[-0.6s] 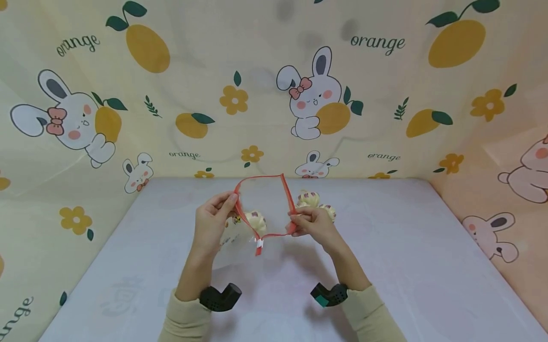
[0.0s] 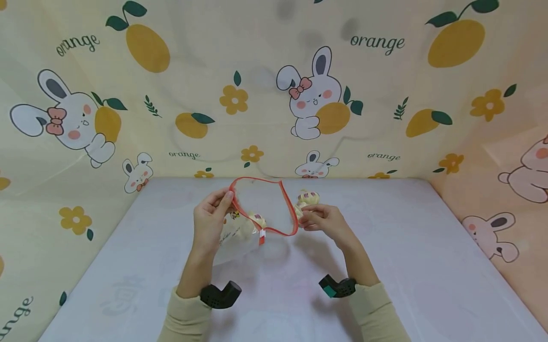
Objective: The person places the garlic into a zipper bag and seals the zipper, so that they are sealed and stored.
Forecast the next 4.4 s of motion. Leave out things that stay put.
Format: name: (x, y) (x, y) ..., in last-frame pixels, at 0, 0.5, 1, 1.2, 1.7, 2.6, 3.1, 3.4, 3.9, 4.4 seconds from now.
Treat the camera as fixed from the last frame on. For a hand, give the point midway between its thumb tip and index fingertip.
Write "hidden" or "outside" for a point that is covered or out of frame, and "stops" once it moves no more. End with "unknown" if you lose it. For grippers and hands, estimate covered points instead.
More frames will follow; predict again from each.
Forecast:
left hand: (238, 192) (240, 192) (241, 193) (241, 192) (242, 193) (244, 194) (249, 196) stops
right hand: (308, 213) (328, 205) (335, 202) (336, 202) (334, 207) (331, 211) (332, 210) (335, 208) (335, 204) (334, 201)

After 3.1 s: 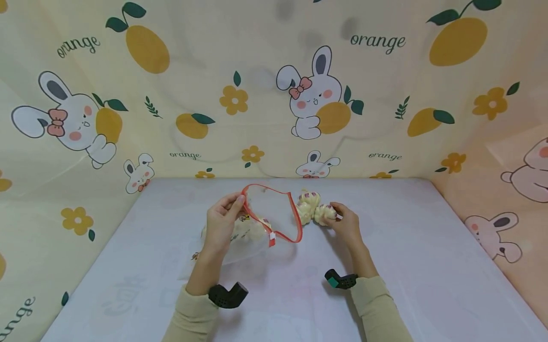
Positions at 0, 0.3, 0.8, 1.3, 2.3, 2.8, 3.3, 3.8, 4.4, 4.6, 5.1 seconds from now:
garlic bulb: (325, 215) (327, 212) (327, 208) (326, 204) (323, 202) (320, 202) (313, 205) (304, 208) (292, 215) (290, 217) (280, 220)
right hand: (333, 210) (336, 208) (336, 204) (335, 201) (330, 198) (327, 199) (320, 201) (312, 204) (300, 211) (298, 212) (288, 216)

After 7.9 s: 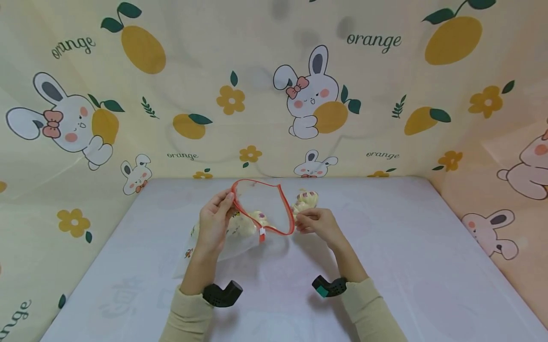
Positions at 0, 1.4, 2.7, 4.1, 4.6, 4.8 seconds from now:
right hand: (302, 217) (303, 212) (307, 215) (309, 212) (311, 207) (313, 205)

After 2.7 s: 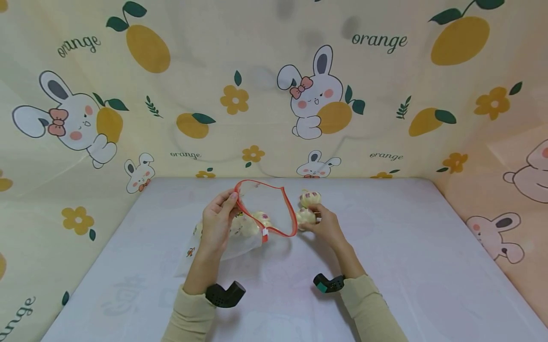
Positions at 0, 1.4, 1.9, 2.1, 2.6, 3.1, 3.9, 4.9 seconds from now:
garlic bulb: (306, 219) (306, 215) (306, 209) (308, 207) (310, 205) (311, 202) (305, 203) (287, 231)
right hand: (309, 216) (312, 212) (314, 208) (316, 206) (317, 203) (319, 201) (313, 202) (299, 210)

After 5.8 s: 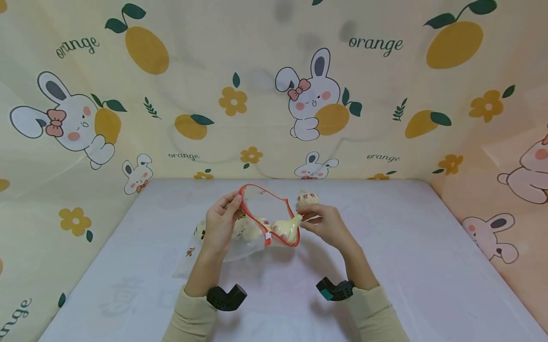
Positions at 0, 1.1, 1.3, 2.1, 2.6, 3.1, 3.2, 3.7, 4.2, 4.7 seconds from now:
clear zipper bag with red rim: (243, 231) (243, 232) (243, 231) (235, 223) (238, 229) stops
garlic bulb: (285, 230) (267, 214) (259, 220) hidden hidden hidden hidden hidden hidden hidden
left hand: (247, 195) (247, 195) (247, 195) (229, 189) (239, 191) stops
right hand: (304, 218) (289, 216) (281, 220) (303, 210) (317, 206) (322, 205) (323, 205) (320, 208) (316, 212) (317, 213)

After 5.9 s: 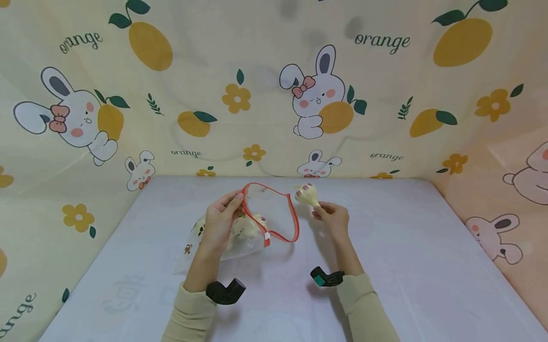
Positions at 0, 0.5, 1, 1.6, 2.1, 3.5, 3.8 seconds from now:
garlic bulb: (307, 195) (307, 189) (306, 188) (298, 193) (290, 200) (272, 217) (268, 220)
right hand: (321, 204) (321, 199) (323, 198) (316, 202) (310, 208) (292, 221) (287, 224)

